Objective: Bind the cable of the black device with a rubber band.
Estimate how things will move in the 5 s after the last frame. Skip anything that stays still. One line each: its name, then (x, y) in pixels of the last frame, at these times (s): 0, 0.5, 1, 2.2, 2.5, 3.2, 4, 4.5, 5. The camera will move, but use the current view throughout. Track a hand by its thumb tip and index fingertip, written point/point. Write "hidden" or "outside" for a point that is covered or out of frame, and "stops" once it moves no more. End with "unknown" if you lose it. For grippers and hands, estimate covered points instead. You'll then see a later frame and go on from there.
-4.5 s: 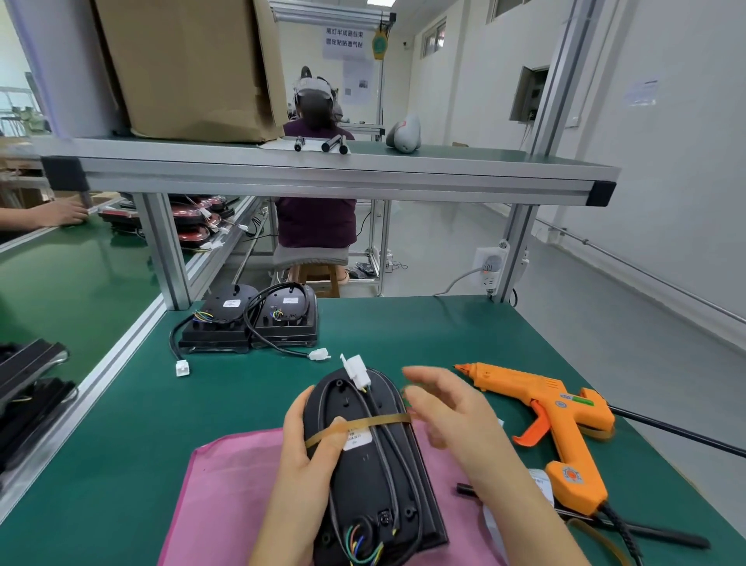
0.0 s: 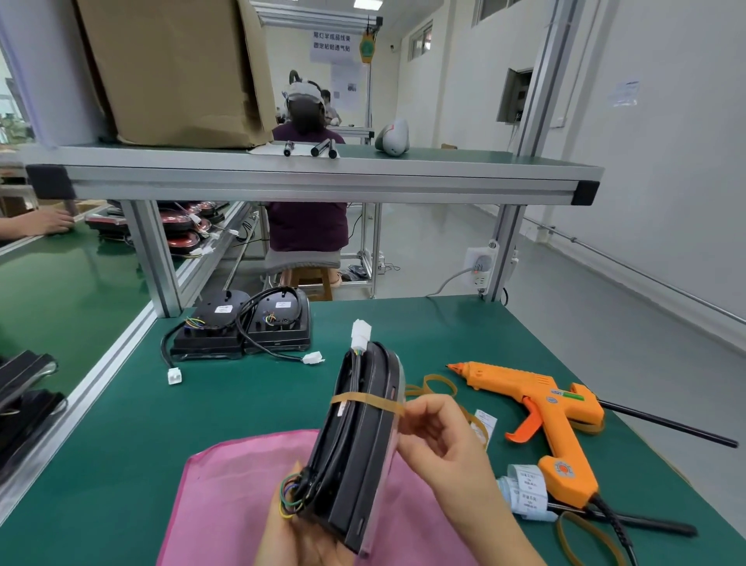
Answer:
black lamp device with cable: (350, 443) (352, 443) (354, 443) (402, 488) (406, 484) (390, 490) (383, 501) (385, 484) (377, 486)
tan rubber band: (368, 400) (358, 412) (421, 523) stops
tan rubber band: hidden hidden hidden hidden hidden (387, 392) (380, 400) (360, 400) (355, 402)
right hand: (394, 443)/(398, 421) (391, 461)/(392, 461) (416, 413)/(398, 400) (414, 455)/(392, 439) (414, 445)/(398, 436) (397, 468)/(386, 410) (382, 479)/(379, 457) (400, 448)/(397, 430) (375, 438)/(376, 429)

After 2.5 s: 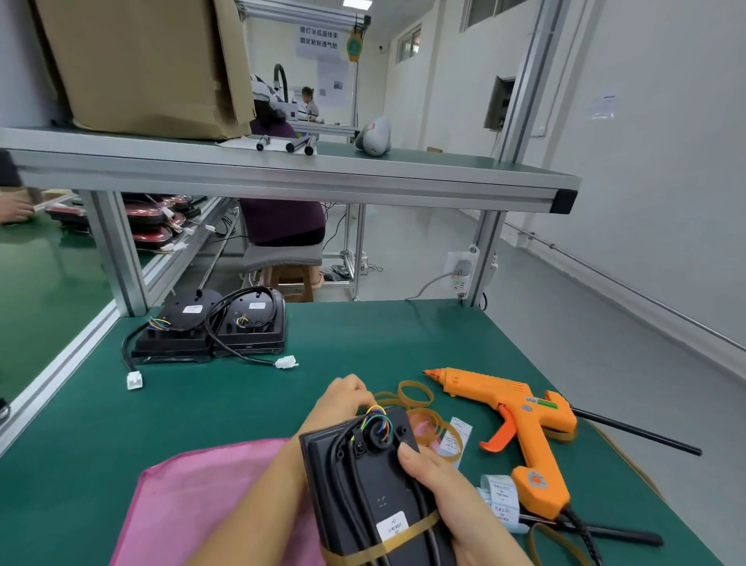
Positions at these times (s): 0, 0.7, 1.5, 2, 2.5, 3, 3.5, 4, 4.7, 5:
black lamp device with cable: (375, 499) (358, 507) (350, 518) (353, 500) (345, 502) (350, 480) (351, 476) (342, 477) (331, 491) (333, 493)
tan rubber band: hidden (355, 405) (329, 427) (319, 420) (305, 429) (338, 456) (310, 441) (313, 453) (324, 452) (319, 447)
left hand: (371, 406)/(371, 403) (348, 413)/(346, 415) (349, 409)/(349, 413) (282, 422)/(283, 430) (278, 414)/(281, 420) (326, 447)/(321, 457) (286, 466)/(282, 472) (284, 465)/(284, 473) (292, 442)/(294, 424) (263, 452)/(287, 434)
right hand: (384, 458)/(370, 447) (365, 485)/(358, 419) (349, 496)/(349, 470) (369, 463)/(369, 442) (344, 452)/(346, 440) (354, 422)/(359, 429) (367, 430)/(365, 421) (362, 430)/(358, 422) (341, 439)/(355, 424) (369, 432)/(361, 419)

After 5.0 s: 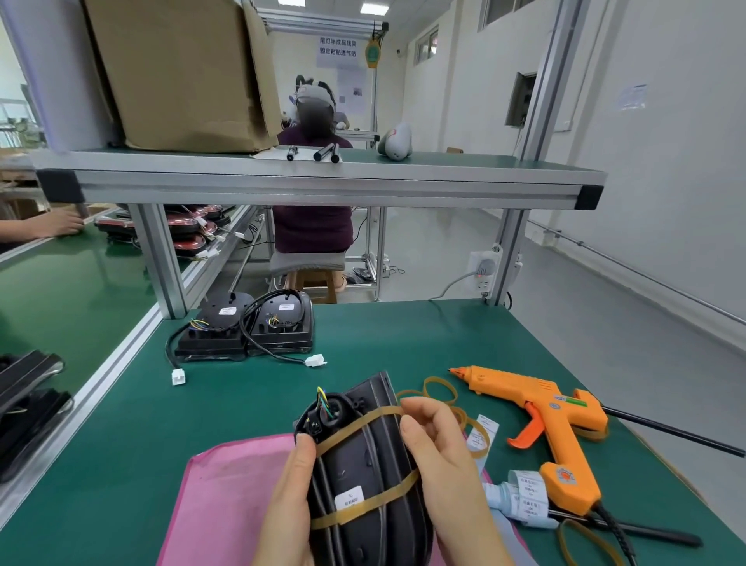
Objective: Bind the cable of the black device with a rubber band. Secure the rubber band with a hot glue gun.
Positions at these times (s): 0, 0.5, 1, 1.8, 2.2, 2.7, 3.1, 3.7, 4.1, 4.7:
black lamp device with cable: (365, 481) (360, 496) (369, 497) (351, 492) (352, 489) (349, 479) (340, 472) hidden hidden hidden
tan rubber band: (357, 425) (366, 455) (332, 424) stops
orange hot glue gun: (548, 411) (548, 411) (548, 411) (551, 413) (558, 388) (548, 344) hidden hidden hidden hidden
left hand: (300, 440)/(319, 427) (329, 446)/(324, 423) (347, 520)/(339, 447) (329, 466)/(317, 442) (328, 469)/(322, 449) (325, 456)/(321, 437) (323, 444)/(314, 431) unknown
right hand: (398, 424)/(390, 411) (414, 452)/(409, 445) (392, 454)/(411, 436) (531, 422)/(565, 430) (517, 365)/(526, 344) (528, 399)/(490, 377) unknown

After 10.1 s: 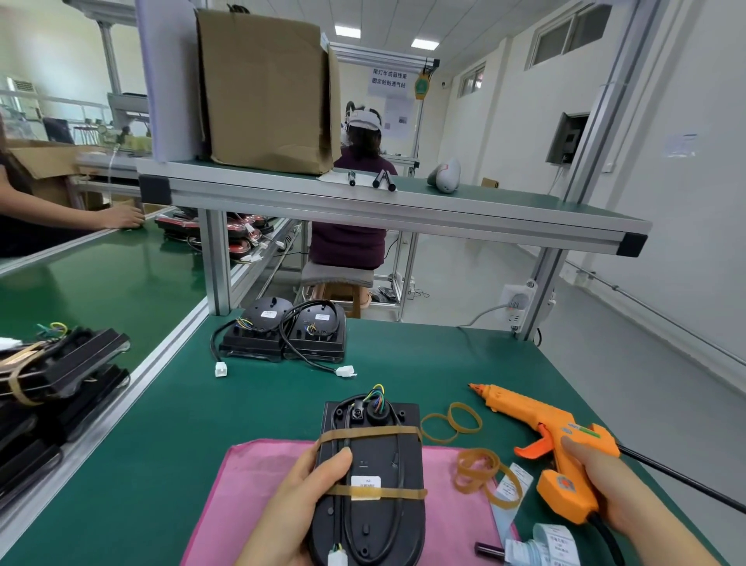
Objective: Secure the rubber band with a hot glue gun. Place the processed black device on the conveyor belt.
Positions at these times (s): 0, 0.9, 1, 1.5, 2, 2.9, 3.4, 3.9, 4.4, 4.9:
black lamp device with cable: (368, 487) (334, 529) (329, 524) (273, 416) (52, 361) outside outside outside outside outside
left hand: (356, 462)/(361, 440) (324, 514)/(346, 462) (319, 506)/(339, 462) (213, 437)/(274, 437) (61, 398)/(111, 385) outside outside outside outside (271, 385)/(275, 386)
right hand: (560, 439)/(568, 452) (358, 417)/(346, 404) (345, 439)/(326, 434) (314, 377)/(300, 384) (138, 330)/(130, 353) outside (13, 328)/(29, 352) (15, 358)/outside (19, 366)/outside (350, 352)/(351, 344)

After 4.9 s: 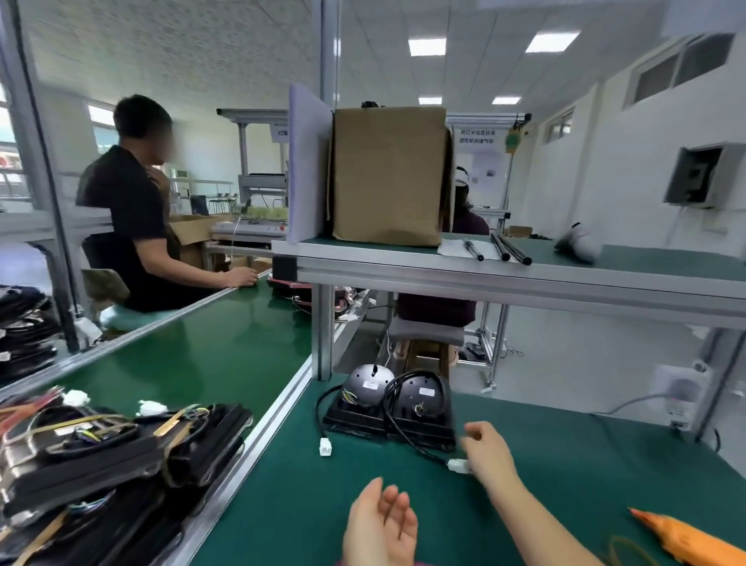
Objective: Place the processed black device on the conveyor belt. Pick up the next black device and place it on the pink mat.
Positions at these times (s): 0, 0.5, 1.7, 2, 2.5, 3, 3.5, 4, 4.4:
black lamp device with cable: (421, 411) hidden (454, 440) (488, 492) outside outside outside outside outside

